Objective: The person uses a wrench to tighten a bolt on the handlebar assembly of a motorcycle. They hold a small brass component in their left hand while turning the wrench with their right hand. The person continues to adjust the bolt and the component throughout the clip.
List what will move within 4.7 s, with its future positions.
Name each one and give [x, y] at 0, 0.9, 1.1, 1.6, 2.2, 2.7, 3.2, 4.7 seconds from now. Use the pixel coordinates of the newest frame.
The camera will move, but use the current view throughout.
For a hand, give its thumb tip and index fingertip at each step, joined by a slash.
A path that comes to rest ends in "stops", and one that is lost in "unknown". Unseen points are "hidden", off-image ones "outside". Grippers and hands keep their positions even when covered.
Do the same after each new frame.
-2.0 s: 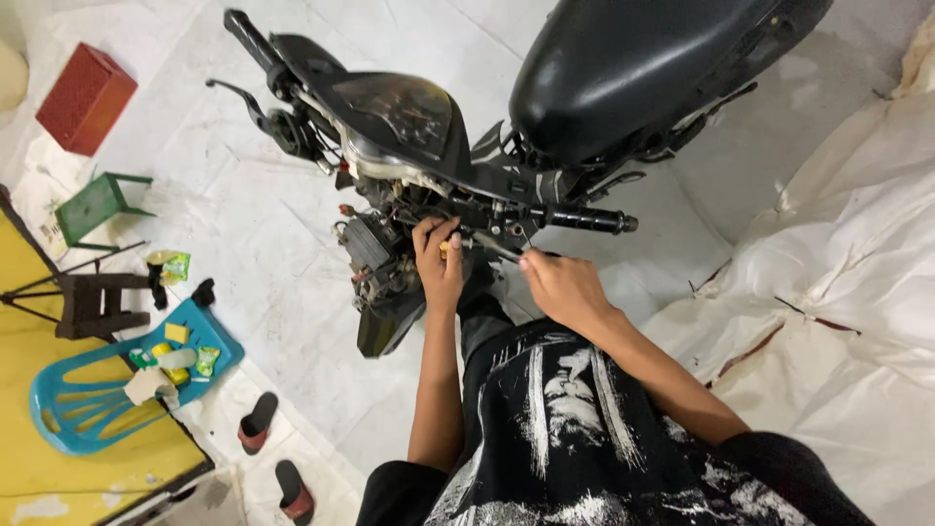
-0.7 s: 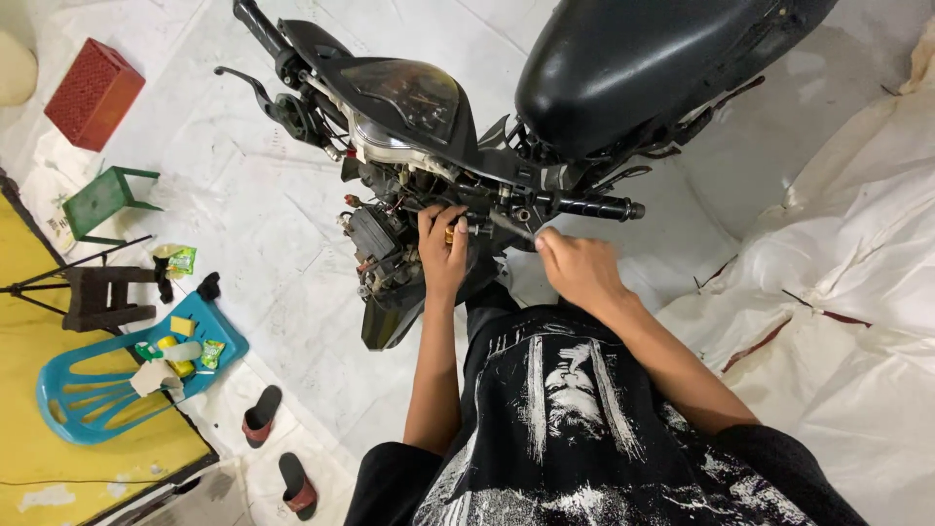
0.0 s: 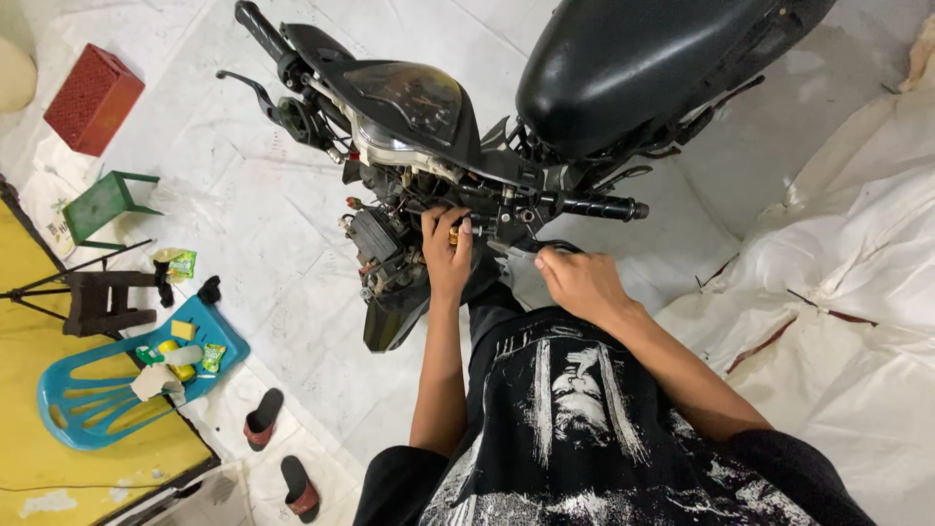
slim silver metal tool: [519, 253] [534, 251] [549, 253] [545, 261] [544, 263] [546, 269] [530, 270] [534, 265]
left hand: [463, 219]/[469, 211] [464, 217]/[469, 206] [467, 219]/[470, 208] [468, 222]/[473, 212] [472, 225]/[474, 221] stops
right hand: [545, 261]/[550, 264] [551, 258]/[556, 261] [570, 261]/[577, 268] [561, 276]/[567, 284] [563, 274]/[567, 289] [556, 284]/[558, 293] [541, 285]/[535, 290] [546, 285]/[547, 288]

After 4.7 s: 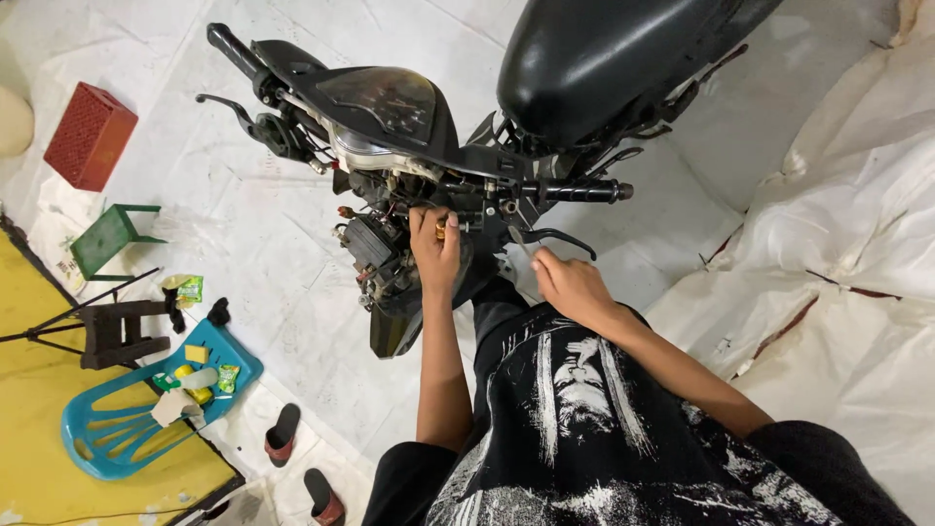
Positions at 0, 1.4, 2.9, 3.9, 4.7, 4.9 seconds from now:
small clear spray bottle with gold top: [441, 234] [439, 230] [438, 240] [437, 247] stops
right hand: [538, 267]/[540, 270] [539, 260]/[541, 269] [544, 267]/[547, 280] [537, 272]/[539, 287] stops

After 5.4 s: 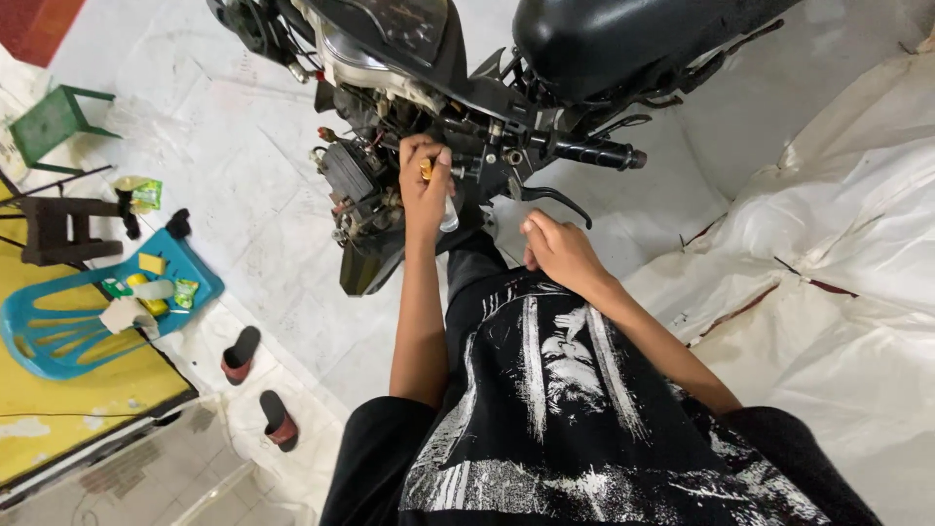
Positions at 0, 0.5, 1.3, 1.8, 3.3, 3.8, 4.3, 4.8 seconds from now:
slim silver metal tool: [520, 206] [535, 219] [537, 216] [540, 227] [541, 222] [534, 224] [537, 228] [557, 236]
small clear spray bottle with gold top: [435, 190] [434, 185] [451, 180] stops
left hand: [445, 152]/[450, 157] [457, 151]/[462, 152] [480, 176]/[477, 161] [478, 176]/[475, 163] stops
right hand: [528, 228]/[529, 245] [544, 231]/[544, 254] [541, 244]/[535, 240] [536, 247]/[532, 245] [532, 247]/[528, 242] [534, 247]/[526, 245] [539, 247]/[534, 242] [550, 248]/[544, 243]

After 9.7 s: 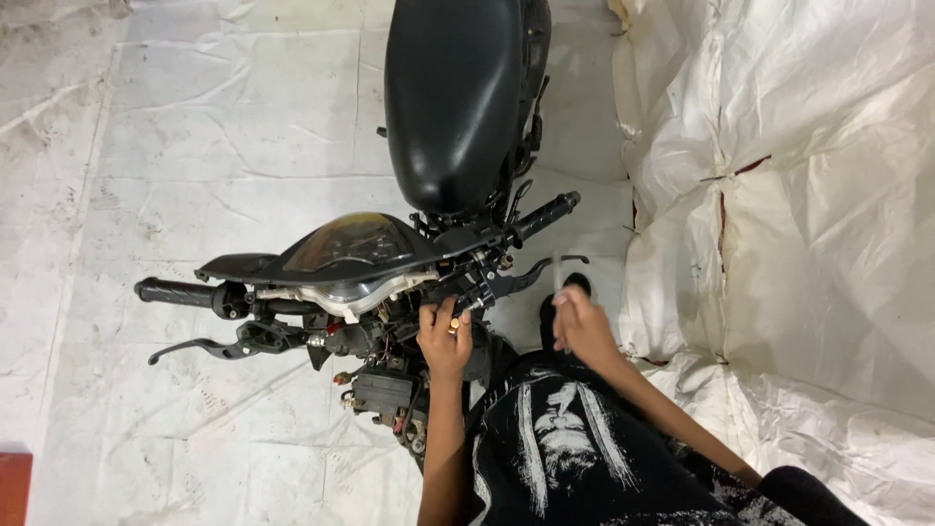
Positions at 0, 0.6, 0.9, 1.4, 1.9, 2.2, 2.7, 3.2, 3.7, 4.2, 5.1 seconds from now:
slim silver metal tool: [558, 289] [570, 286] [572, 285] [556, 289] [556, 294] [559, 293] [556, 290] [549, 284] [561, 278] [565, 260] [544, 245]
right hand: [564, 299]/[555, 305] [571, 297]/[558, 302] [570, 296]/[557, 297] [561, 297]/[546, 291] [563, 296]/[548, 290] [564, 296]/[549, 289] [558, 295]/[542, 289] [556, 305]/[542, 287] [574, 289]/[571, 294] [586, 248]/[585, 265] [549, 246]/[572, 259]

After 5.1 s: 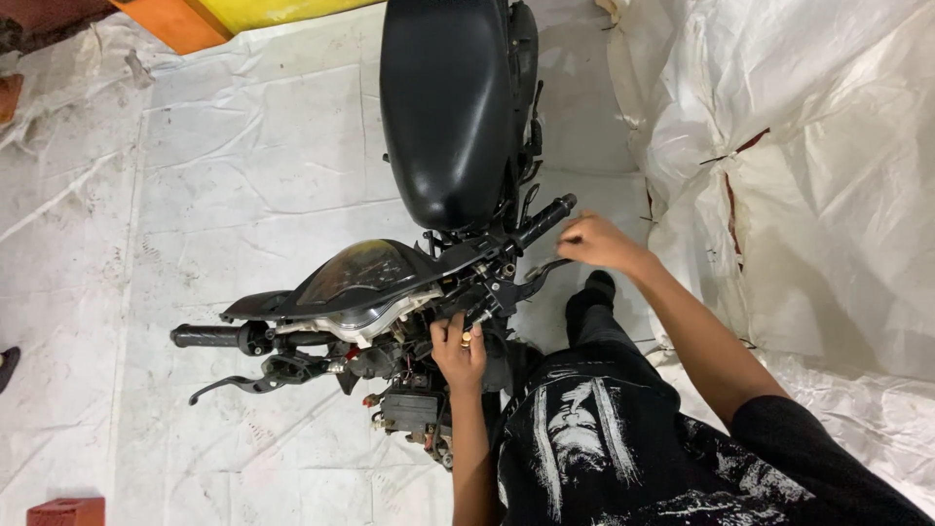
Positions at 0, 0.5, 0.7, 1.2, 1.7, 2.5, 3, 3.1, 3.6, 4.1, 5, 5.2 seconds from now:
slim silver metal tool: [552, 245] [563, 242] [571, 252] [570, 253] [589, 248] [595, 254] [603, 241] [587, 244] [585, 224] [580, 208] [587, 220] [605, 209]
small clear spray bottle with gold top: [466, 340] [468, 338] [469, 341] [467, 340] [473, 339] [472, 342] [476, 332] [483, 337] [547, 342] [551, 314] [517, 293] [511, 301]
left hand: [476, 324]/[467, 313] [479, 325]/[469, 313] [479, 324]/[470, 313] [480, 324]/[470, 313] [482, 323]/[472, 312] [481, 327]/[473, 314] [484, 315]/[469, 303] [480, 315]/[464, 305] [496, 331]/[517, 313] [524, 296]/[483, 303] [494, 273]/[463, 252] [477, 285]/[458, 256]
right hand: [556, 246]/[582, 257] [564, 245]/[594, 255] [579, 238]/[599, 252] [582, 240]/[606, 259] [598, 243]/[614, 260] [618, 246]/[628, 266] [620, 239]/[631, 253] [611, 234]/[618, 247] [612, 212]/[616, 228] [602, 198]/[628, 215] [604, 216]/[614, 226] [621, 205]/[635, 222]

